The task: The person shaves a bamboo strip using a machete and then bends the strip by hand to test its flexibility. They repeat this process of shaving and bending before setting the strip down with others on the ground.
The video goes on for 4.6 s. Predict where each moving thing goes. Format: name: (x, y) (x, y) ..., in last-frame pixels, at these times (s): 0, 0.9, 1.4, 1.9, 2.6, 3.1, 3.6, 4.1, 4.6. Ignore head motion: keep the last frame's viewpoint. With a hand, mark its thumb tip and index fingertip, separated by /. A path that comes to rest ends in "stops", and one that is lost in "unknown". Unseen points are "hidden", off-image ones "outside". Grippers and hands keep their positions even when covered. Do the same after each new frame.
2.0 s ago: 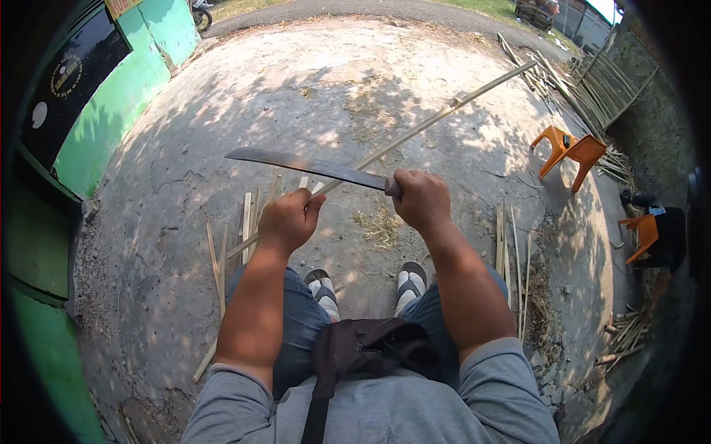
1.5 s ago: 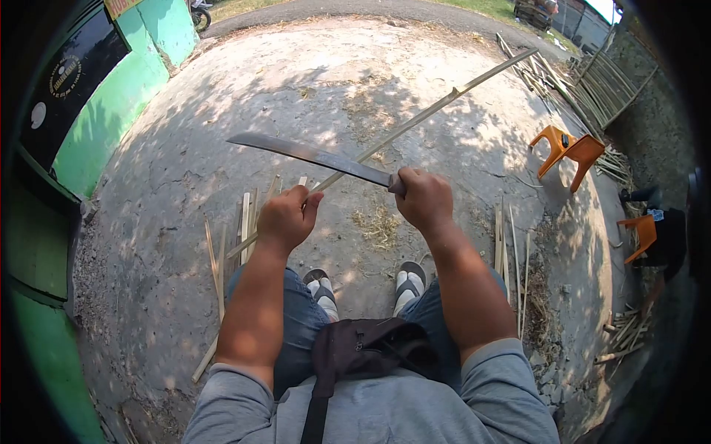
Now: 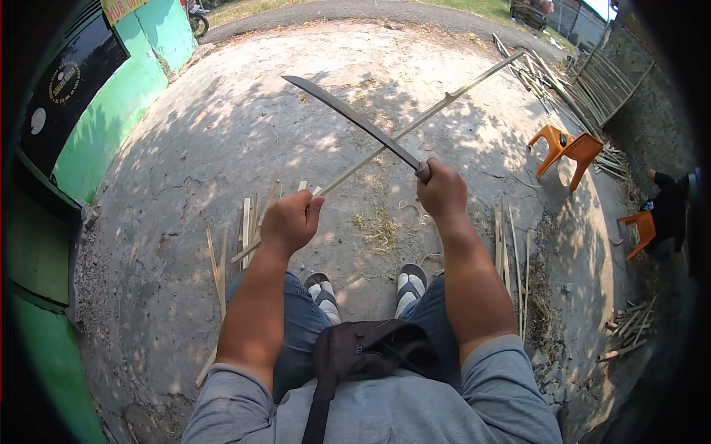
machete with wooden handle: (367, 125) (338, 158) (375, 125) (346, 154) (373, 122) (325, 190) (438, 98) (521, 107) (546, 134)
long thin bamboo strip: (378, 152) (379, 145) (372, 144) (381, 151) (377, 152) (383, 157) (382, 147) (418, 167) (433, 167)
left hand: (320, 197)/(309, 207) (316, 197)/(306, 207) (312, 196)/(301, 209) (311, 203)/(300, 214) (310, 202)/(298, 216) (315, 204)/(305, 215) (315, 203)/(304, 212) (330, 212)/(317, 214) (334, 218)/(318, 213)
right hand: (418, 169)/(427, 174) (400, 179)/(407, 183) (429, 167)/(437, 173) (408, 175)/(416, 179) (421, 168)/(427, 174) (383, 189)/(392, 191) (443, 161)/(451, 165) (472, 145)/(480, 142) (483, 151)/(497, 145)

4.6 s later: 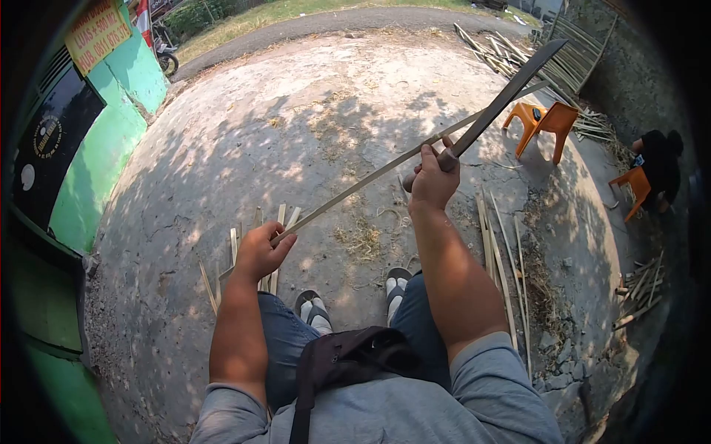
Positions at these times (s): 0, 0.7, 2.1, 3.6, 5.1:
machete with wooden handle: (491, 112) (482, 99) (290, 198) (273, 218) (284, 212)
long thin bamboo strip: (378, 173) (349, 149) (322, 174) (318, 189) (324, 192)
left hand: (294, 238)/(281, 236) (287, 229)/(281, 230) (284, 253)/(264, 256) (290, 253)/(274, 253) (291, 241)/(276, 248)
right hand: (427, 146)/(442, 136) (412, 147)/(425, 136) (351, 183)/(357, 184) (323, 208)/(329, 206) (333, 214)/(341, 214)

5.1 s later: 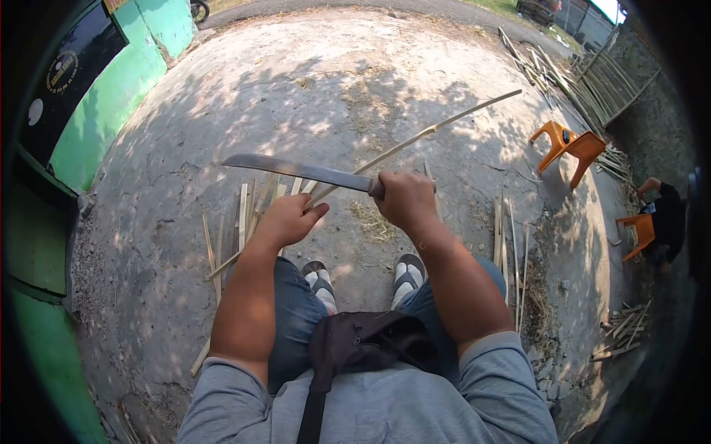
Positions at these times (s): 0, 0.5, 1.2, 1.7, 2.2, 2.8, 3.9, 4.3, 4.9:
machete with wooden handle: (324, 175) (343, 154) (340, 152) (389, 120) (391, 109) (369, 138) (348, 151) (407, 114) (351, 147)
long thin bamboo strip: (372, 163) (359, 150) (372, 154) (360, 146) (354, 134) (356, 148) (365, 164) (370, 160) (345, 139)
left hand: (327, 208)/(306, 213) (308, 197)/(297, 210) (309, 199)/(300, 217) (303, 193)/(299, 213) (294, 194)/(290, 213) (297, 198)/(296, 214) (311, 200)/(303, 218) (313, 199)/(304, 214) (267, 218)/(266, 241)
right hand: (378, 187)/(386, 190) (400, 179)/(408, 182) (398, 177)/(404, 179) (436, 163)/(443, 169) (434, 156)/(439, 164) (421, 161)/(425, 160) (401, 168)/(407, 171) (443, 161)/(445, 165) (412, 158)/(421, 166)

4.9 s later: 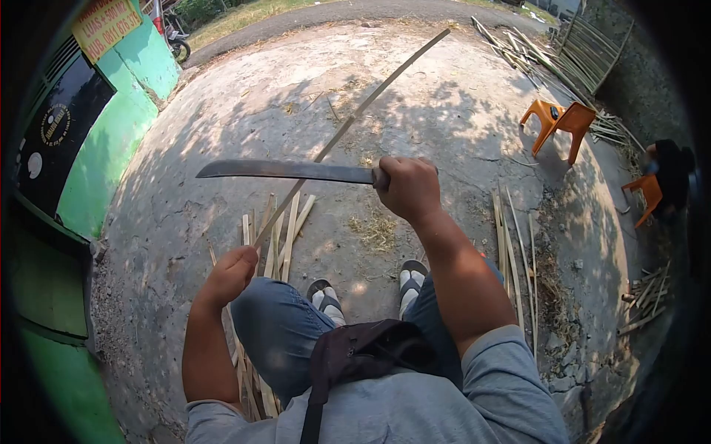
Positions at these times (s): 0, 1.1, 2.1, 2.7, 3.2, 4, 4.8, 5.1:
machete with wooden handle: (318, 171) (307, 201) (309, 176) (311, 170) (313, 142) (291, 212) (305, 165) (322, 147)
long thin bamboo strip: (313, 163) (332, 188) (326, 192) (308, 191) (296, 177) (306, 184) (304, 182) (307, 177)
left hand: (253, 247)/(256, 268) (292, 301)/(272, 298) (295, 299)/(277, 295) (291, 295)/(273, 289) (286, 294)/(269, 289) (279, 297)/(273, 288) (276, 299)/(265, 288) (277, 301)/(267, 290)
right hand: (378, 170)/(388, 176) (365, 187)/(372, 191) (369, 189)/(377, 191) (365, 205)/(373, 192) (367, 181)/(385, 181) (352, 201)/(363, 201) (365, 195)/(370, 190) (384, 170)/(393, 171)

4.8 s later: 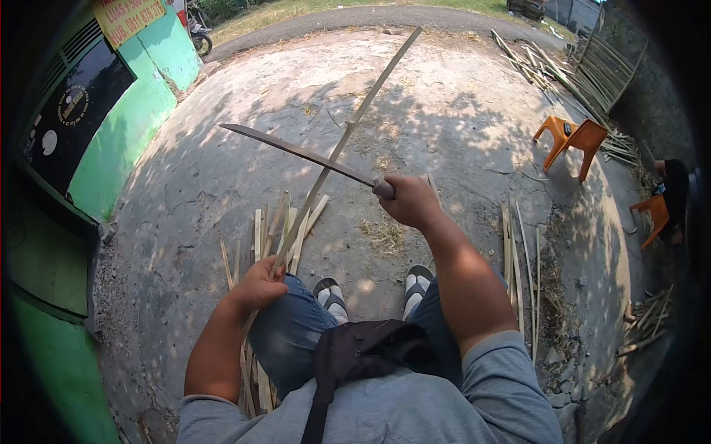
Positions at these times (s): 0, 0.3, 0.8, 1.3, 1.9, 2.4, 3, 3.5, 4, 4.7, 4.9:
machete with wooden handle: (324, 162) (342, 147) (326, 175) (332, 109) (508, 108) (504, 141) (491, 142) stops
long thin bamboo strip: (322, 178) (326, 173) (329, 172) (340, 164) (402, 183) (376, 194) (374, 213) (386, 209) (382, 212) (386, 206) (390, 202)
left hand: (286, 288)/(276, 276) (287, 290)/(278, 278) (288, 287)/(281, 278) (289, 289)/(282, 279) (311, 310)/(296, 298) unknown
right hand: (380, 195)/(385, 191) (399, 173)/(408, 174) (383, 187)/(391, 186) (384, 180)/(396, 178) (439, 145)/(447, 155) (459, 144)/(463, 144) (450, 146)/(446, 145) (451, 146)/(453, 147) (448, 147)/(450, 147) (449, 144)/(454, 151) (453, 144)/(458, 151)

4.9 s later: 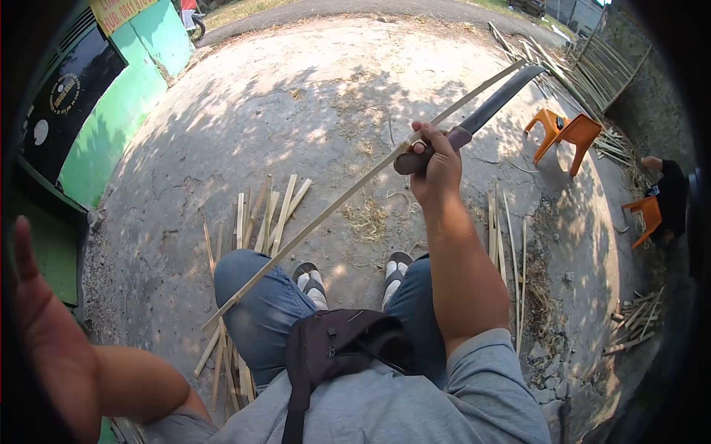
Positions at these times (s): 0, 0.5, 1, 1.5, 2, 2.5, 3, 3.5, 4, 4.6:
machete with wooden handle: (473, 122) (479, 118) (366, 66) (293, 141) (284, 152) (299, 128) (308, 134) (302, 144) (303, 145) (298, 139)
long thin bamboo strip: (361, 183) (380, 162) (295, 142) (290, 173) (290, 179) (282, 169) (282, 173) (276, 176) (277, 182) (274, 172)
left hand: (124, 370)/(73, 187) (276, 304)/(272, 282) (238, 272)/(246, 286) (244, 276)/(246, 285) (234, 284)/(237, 293) (229, 275)/(232, 285) (225, 266)/(227, 279) (220, 265)/(223, 278) (223, 272)/(221, 284) (212, 264)/(210, 273)
right hand: (428, 125)/(434, 132) (421, 122)/(433, 135) (383, 137)/(389, 152) (338, 174)/(362, 170) (332, 180)/(355, 169) (339, 176)/(363, 165) (346, 164)/(368, 163) (337, 171)/(359, 167) (336, 180)/(359, 174) (337, 171)/(361, 166)

